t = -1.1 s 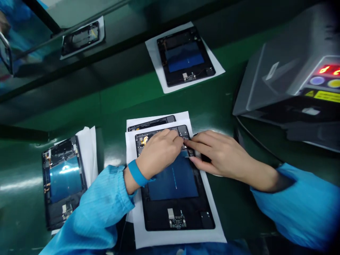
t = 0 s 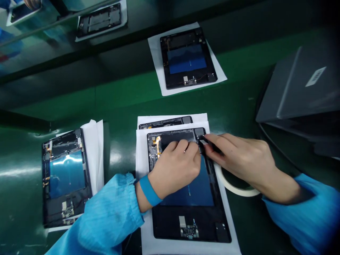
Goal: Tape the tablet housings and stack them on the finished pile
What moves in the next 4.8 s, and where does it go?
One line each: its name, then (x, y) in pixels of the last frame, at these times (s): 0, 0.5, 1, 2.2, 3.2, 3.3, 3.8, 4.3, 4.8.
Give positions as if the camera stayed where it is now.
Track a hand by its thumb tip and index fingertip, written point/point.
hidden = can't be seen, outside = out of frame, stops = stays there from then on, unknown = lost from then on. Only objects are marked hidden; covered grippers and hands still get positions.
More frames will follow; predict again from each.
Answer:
small piece of white tape: hidden hidden hidden (231, 158) (167, 139) (170, 139) (171, 140) (170, 140) (167, 138)
left hand: (195, 156)/(193, 151) (195, 155)/(192, 151) (195, 155)/(193, 152) (190, 155)/(191, 149) (153, 162)/(151, 146) (153, 163)/(152, 147) (154, 163)/(153, 149) (144, 145)/(140, 146) (147, 144)/(149, 145)
right hand: (208, 144)/(206, 140) (206, 142)/(206, 140) (205, 144)/(205, 147) (237, 175)/(231, 166) (159, 142)/(160, 137) (159, 140)/(159, 136) (159, 141)/(160, 140) (158, 145)/(161, 143) (164, 161)/(157, 148)

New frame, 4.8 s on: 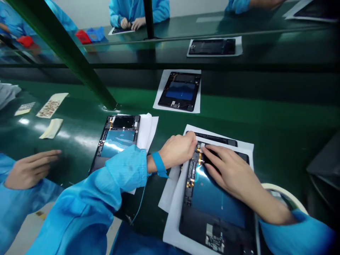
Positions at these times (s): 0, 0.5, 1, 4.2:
black tablet housing on white sheet: (218, 197) (137, 147) (124, 136) (124, 136)
black tablet housing on white sheet: (181, 91) (181, 91) (168, 90) (232, 208)
small piece of white tape: hidden (164, 115) (139, 117) (139, 117)
small piece of white tape: (202, 147) (127, 107) (116, 113) (116, 113)
left hand: (194, 142)/(193, 144) (127, 111)/(118, 105) unknown

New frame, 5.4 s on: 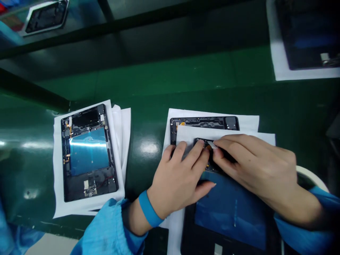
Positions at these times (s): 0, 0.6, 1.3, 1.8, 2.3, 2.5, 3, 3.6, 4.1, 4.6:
small piece of white tape: (211, 145) (205, 146) (234, 142) stops
small piece of white tape: hidden hidden outside outside outside (318, 176) (282, 186) (275, 185) (267, 165) (261, 164)
left hand: (214, 182)/(207, 149) (213, 181)/(203, 153) (207, 164)/(207, 142) (208, 164)/(210, 141) (207, 165)/(213, 142) (243, 177)/(239, 158) (276, 172)/(258, 174) (273, 171)/(259, 174) (267, 168)/(259, 174) (267, 168)/(259, 173)
right hand: (216, 146)/(217, 146) (213, 148)/(213, 149) outside outside outside outside/(325, 180) (294, 188)/(277, 168) (291, 186)/(279, 169) (284, 168)/(283, 166) (283, 170)/(277, 169)

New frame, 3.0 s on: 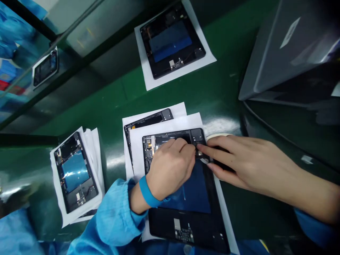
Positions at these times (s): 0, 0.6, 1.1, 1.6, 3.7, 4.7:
black tablet housing on white sheet: (183, 188) (183, 188) (183, 188) (183, 188) (68, 184) (70, 177)
black tablet housing on white sheet: (172, 40) (172, 40) (172, 40) (172, 40) (172, 40) (170, 184)
small piece of white tape: (153, 141) (153, 141) (153, 141) (153, 141) (41, 166) (50, 158)
small piece of white tape: (204, 161) (204, 161) (202, 145) (201, 146) (74, 153) (72, 148)
left hand: (194, 151)/(191, 156) (193, 151)/(192, 156) (192, 150)/(192, 155) (191, 150)/(192, 155) (34, 179)/(31, 172) (141, 200)/(149, 187)
right hand: (209, 160)/(200, 148) (208, 159)/(201, 147) (204, 146)/(205, 144) (203, 148)/(204, 147) (135, 119)/(139, 112) outside/(198, 244)

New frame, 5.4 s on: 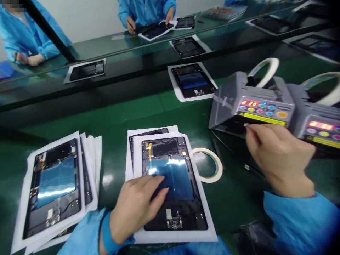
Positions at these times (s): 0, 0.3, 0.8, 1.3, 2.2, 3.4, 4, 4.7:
small piece of white tape: (246, 125) (191, 146) (190, 151) (190, 152) (187, 156) (186, 161) (183, 148) (183, 147)
left hand: (165, 188)/(163, 179) (177, 163)/(172, 162) (176, 152)/(175, 155) (181, 149)/(180, 151) (181, 152)/(179, 156) (182, 158)/(181, 156) stops
right hand: (249, 128)/(253, 129) (197, 151)/(195, 150) (191, 153)/(187, 149) (192, 154)/(187, 149) (190, 157)/(186, 150) (189, 161)/(186, 151) (188, 149)/(186, 144) (188, 149)/(186, 147)

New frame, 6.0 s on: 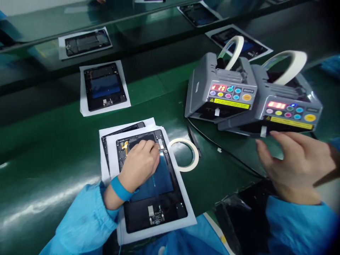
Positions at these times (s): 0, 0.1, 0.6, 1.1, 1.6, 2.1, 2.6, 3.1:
black tablet housing on white sheet: (150, 179) (150, 179) (150, 179) (150, 179) (150, 179) (150, 179) (154, 184) (35, 196)
small piece of white tape: (160, 144) (160, 144) hidden hidden hidden hidden hidden (60, 155)
small piece of white tape: (263, 131) (239, 136) (130, 158) (126, 146) (126, 146) (125, 147) (127, 148) (3, 169)
left hand: (159, 153)/(158, 147) (157, 158)/(156, 151) (118, 166)/(119, 153) (120, 168)/(126, 155) (119, 165)/(126, 154) (119, 165)/(122, 152) (120, 159)/(123, 159) outside

